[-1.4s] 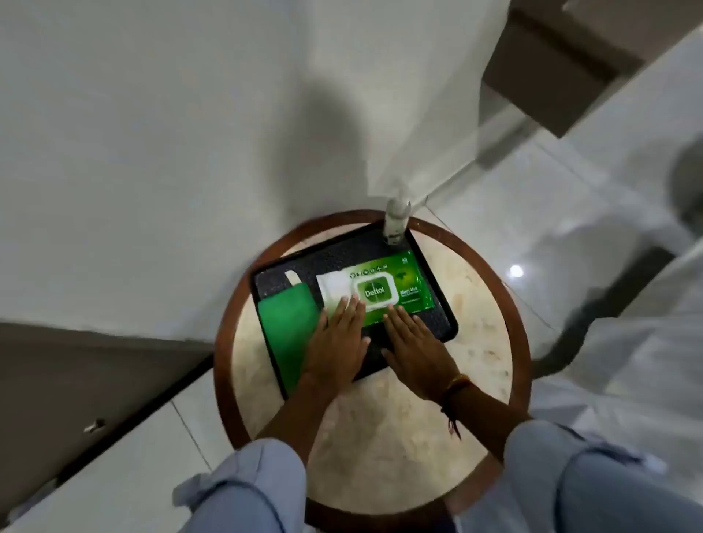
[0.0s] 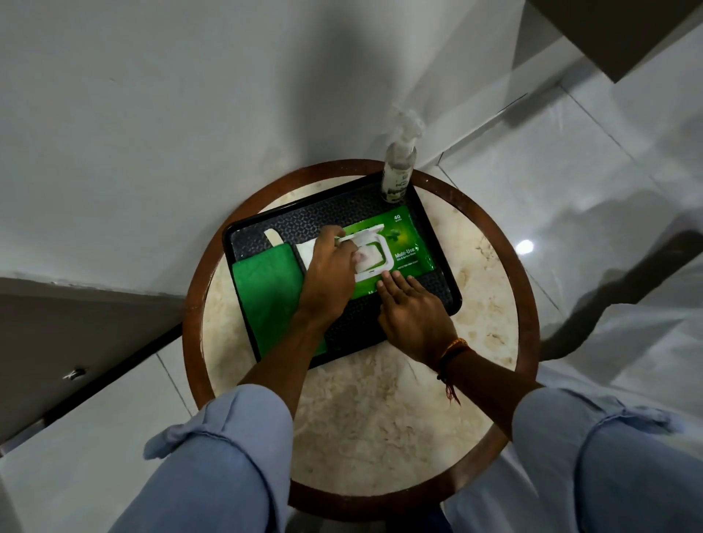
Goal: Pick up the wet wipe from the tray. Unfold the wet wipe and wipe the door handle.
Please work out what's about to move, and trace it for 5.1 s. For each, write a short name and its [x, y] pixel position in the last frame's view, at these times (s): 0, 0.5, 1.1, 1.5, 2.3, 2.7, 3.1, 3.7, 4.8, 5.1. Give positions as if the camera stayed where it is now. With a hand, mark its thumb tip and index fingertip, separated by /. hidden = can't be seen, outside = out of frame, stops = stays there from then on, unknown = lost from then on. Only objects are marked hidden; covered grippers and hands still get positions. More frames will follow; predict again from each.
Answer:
white wet wipe: [366, 257] [109, 329] outside outside hidden hidden hidden hidden hidden hidden
left hand: [353, 252]/[350, 257] [89, 341]/[97, 342] outside outside unknown
right hand: [385, 305]/[388, 280] [202, 304]/[206, 338] outside outside unknown

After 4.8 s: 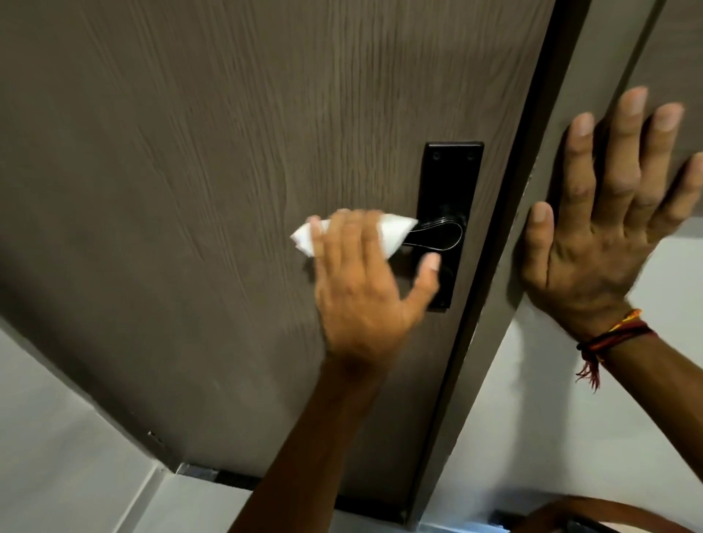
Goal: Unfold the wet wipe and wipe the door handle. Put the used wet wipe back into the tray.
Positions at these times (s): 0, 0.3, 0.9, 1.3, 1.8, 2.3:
white wet wipe: [354, 234] [441, 220] [379, 239] [358, 236] [435, 245] outside
left hand: [422, 247]/[369, 217] [492, 274]/[460, 206] [446, 283]/[382, 231] [412, 272]/[355, 225] [416, 266]/[453, 236] outside
right hand: [547, 202]/[598, 122] [553, 202]/[604, 125] [545, 204]/[598, 122] [539, 212]/[593, 133] [581, 346]/[564, 304] outside

